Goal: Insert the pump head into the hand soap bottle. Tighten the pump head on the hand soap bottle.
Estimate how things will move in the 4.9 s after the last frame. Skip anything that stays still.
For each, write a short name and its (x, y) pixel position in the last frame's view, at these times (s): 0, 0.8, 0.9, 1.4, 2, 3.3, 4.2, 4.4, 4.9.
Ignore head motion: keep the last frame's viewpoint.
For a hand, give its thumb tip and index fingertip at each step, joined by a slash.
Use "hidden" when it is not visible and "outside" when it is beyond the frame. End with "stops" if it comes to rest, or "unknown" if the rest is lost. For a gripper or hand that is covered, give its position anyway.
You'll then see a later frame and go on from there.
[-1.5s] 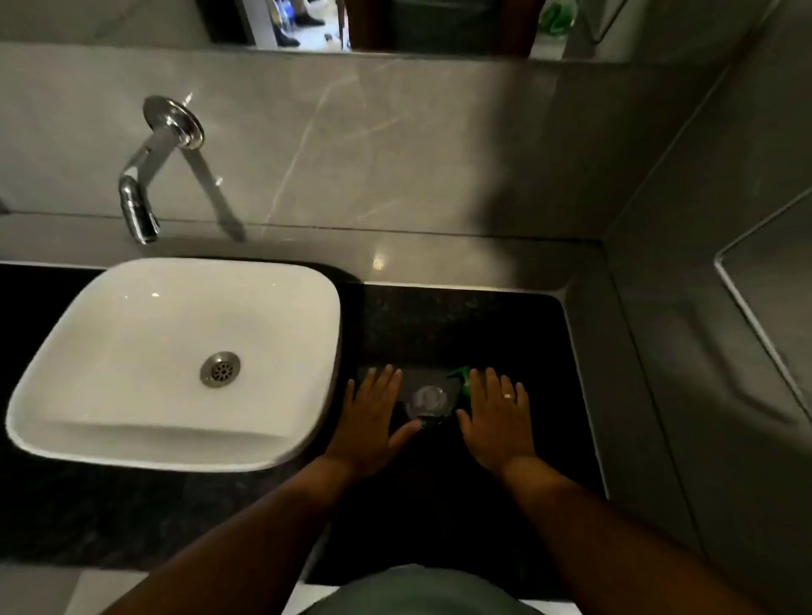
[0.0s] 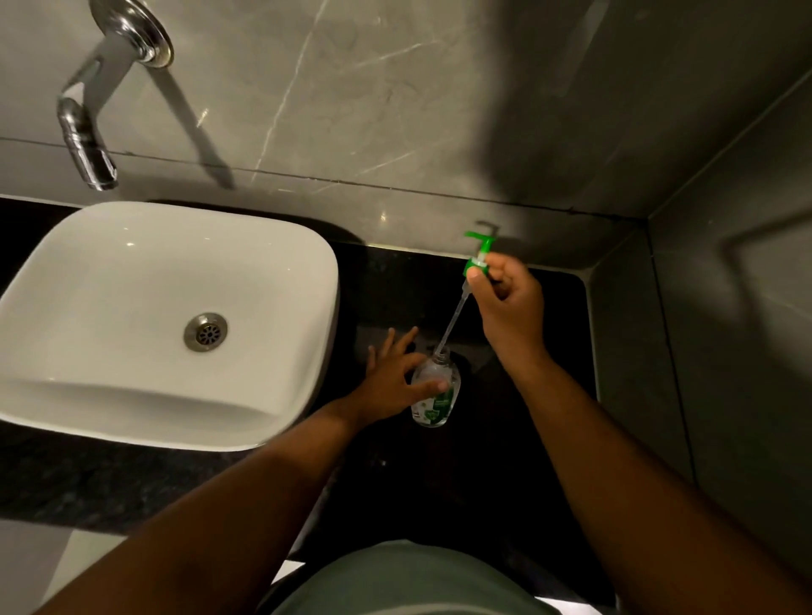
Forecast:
green pump head with tube: (480, 256) (442, 337) (446, 337) (442, 339) (449, 345) (447, 341) (448, 340) (451, 340) (442, 345)
right hand: (473, 269)/(478, 256) (435, 353)/(440, 332) (437, 356)/(444, 335) (461, 349)/(469, 326) (439, 363)/(455, 328) (441, 355)/(443, 339) (437, 357)/(429, 345) (437, 357)/(434, 347) (428, 354)/(432, 351)

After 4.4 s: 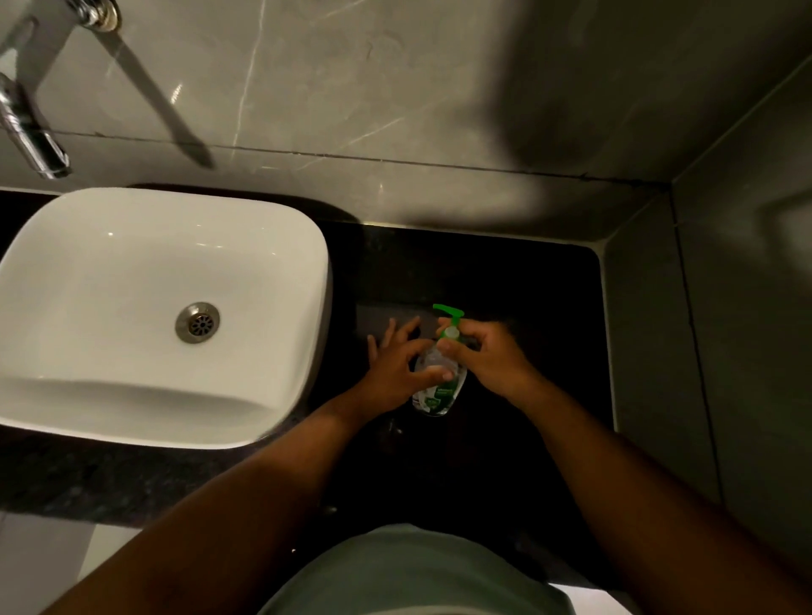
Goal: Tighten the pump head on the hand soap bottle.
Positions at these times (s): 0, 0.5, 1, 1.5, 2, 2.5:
green pump head with tube: (452, 325) (442, 329) (435, 334) (446, 360) (438, 371) (444, 383)
left hand: (450, 370)/(446, 340) (444, 374)/(436, 341) (436, 378)/(427, 353) (446, 395)/(436, 347) stops
right hand: (437, 343)/(433, 333) (427, 340)/(432, 336) (419, 345)/(435, 335) (428, 379)/(442, 351) (435, 377)/(432, 353) (453, 392)/(433, 384)

